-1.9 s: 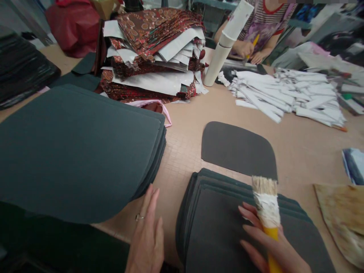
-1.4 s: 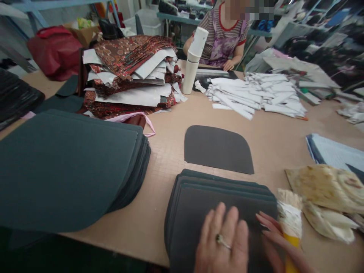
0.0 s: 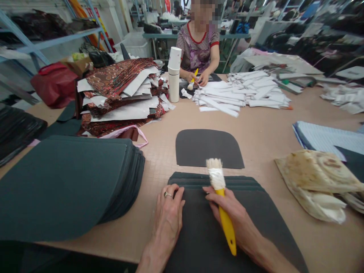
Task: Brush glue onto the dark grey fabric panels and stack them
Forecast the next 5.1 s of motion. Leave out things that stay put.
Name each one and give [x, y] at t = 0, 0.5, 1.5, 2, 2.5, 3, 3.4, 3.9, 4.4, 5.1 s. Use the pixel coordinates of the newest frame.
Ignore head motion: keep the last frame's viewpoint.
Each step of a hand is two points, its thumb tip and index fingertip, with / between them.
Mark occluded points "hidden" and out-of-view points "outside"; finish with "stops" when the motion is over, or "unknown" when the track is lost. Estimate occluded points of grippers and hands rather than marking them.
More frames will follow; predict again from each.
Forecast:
yellow-handled glue brush: [221, 199] [203, 193] [295, 228] [299, 202] [281, 190] [282, 184] [278, 182] [293, 197] [260, 204] [261, 206]
left hand: [179, 198]/[184, 189] [179, 199]/[185, 191] [178, 197]/[184, 187] [229, 197]/[234, 187] [231, 197]/[239, 186] [228, 198]/[239, 185] [225, 197]/[243, 189] [226, 199]/[242, 190] [243, 209]/[231, 185] [193, 231]/[185, 207]
right hand: [215, 206]/[206, 200] [197, 197]/[189, 191] [278, 227]/[273, 211] [279, 207]/[277, 197] [268, 199]/[266, 189] [267, 188]/[264, 182] [266, 187]/[263, 180] [275, 203]/[272, 198] [244, 208]/[243, 202] [246, 211]/[246, 204]

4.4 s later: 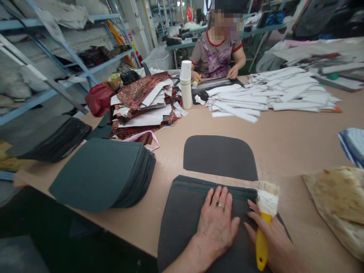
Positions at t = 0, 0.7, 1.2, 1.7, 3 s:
yellow-handled glue brush: [265, 221] [264, 222] [261, 217] [265, 223] [138, 180]
dark green fabric panel: [98, 172] [98, 172] [98, 172] [95, 175] [87, 185]
left hand: [239, 220]/[231, 195] [186, 230]/[180, 206] [114, 250]/[109, 231] [105, 206]/[109, 197] [89, 234]/[122, 213]
right hand: [245, 222]/[245, 215] [246, 225]/[247, 217] [245, 225]/[243, 214] [240, 227]/[238, 204] [122, 198]/[123, 181]

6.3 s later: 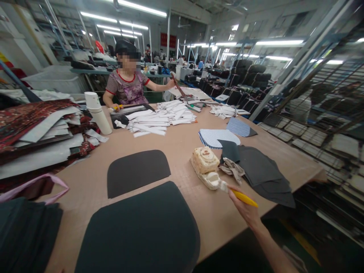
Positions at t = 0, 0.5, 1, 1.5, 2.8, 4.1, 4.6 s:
yellow-handled glue brush: [237, 194] [239, 190] [221, 173] [144, 153] [113, 169] [117, 147] [136, 145]
right hand: [228, 189]/[227, 184] [234, 188]/[235, 191] [220, 169]/[217, 169] [139, 152]/[140, 153] [107, 173]/[109, 174] [113, 150]/[113, 151] [134, 148]/[134, 148]

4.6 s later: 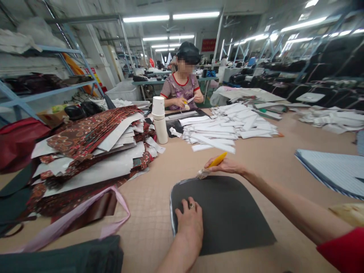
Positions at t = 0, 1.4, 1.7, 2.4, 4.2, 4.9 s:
yellow-handled glue brush: [211, 165] [310, 226] [323, 233] [261, 238] [189, 224] [186, 173]
left hand: [194, 217]/[197, 204] [192, 220]/[200, 203] [190, 218]/[198, 205] [185, 220]/[196, 216] unknown
right hand: [210, 171]/[206, 170] [295, 223]/[291, 223] [302, 232]/[292, 226] [251, 235]/[260, 242] [187, 232]/[182, 232] [184, 172]/[186, 176]

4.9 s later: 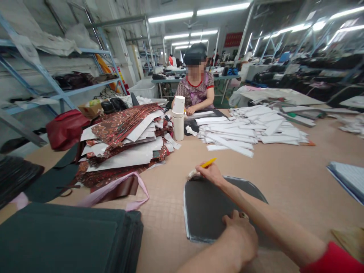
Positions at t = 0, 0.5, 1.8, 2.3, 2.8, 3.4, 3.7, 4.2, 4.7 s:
yellow-handled glue brush: [201, 168] [270, 165] outside [329, 223] [312, 218] [304, 206] [305, 206] [351, 210] outside
dark grey fabric panel: [225, 209] [225, 209] [225, 209] [228, 205] [224, 204] [222, 205] [220, 205] [220, 178] [260, 141]
left hand: [255, 246]/[250, 231] [247, 244]/[251, 221] [246, 248]/[256, 221] [246, 232]/[250, 221] [244, 235]/[247, 220] [268, 236]/[248, 210] [265, 242]/[244, 208] [238, 186]/[239, 183] unknown
right hand: [200, 166]/[202, 171] [264, 161]/[267, 172] outside [314, 224]/[305, 221] [301, 229]/[295, 216] [290, 216]/[288, 204] [288, 211]/[288, 201] [318, 206]/[318, 205] outside

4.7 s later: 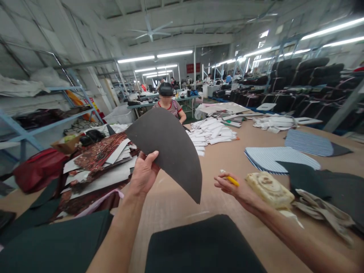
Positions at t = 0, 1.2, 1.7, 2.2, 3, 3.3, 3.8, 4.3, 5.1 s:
yellow-handled glue brush: [229, 178] hidden hidden outside outside outside outside outside outside
dark grey fabric panel: [168, 148] [206, 223] [200, 260] outside outside outside outside outside outside

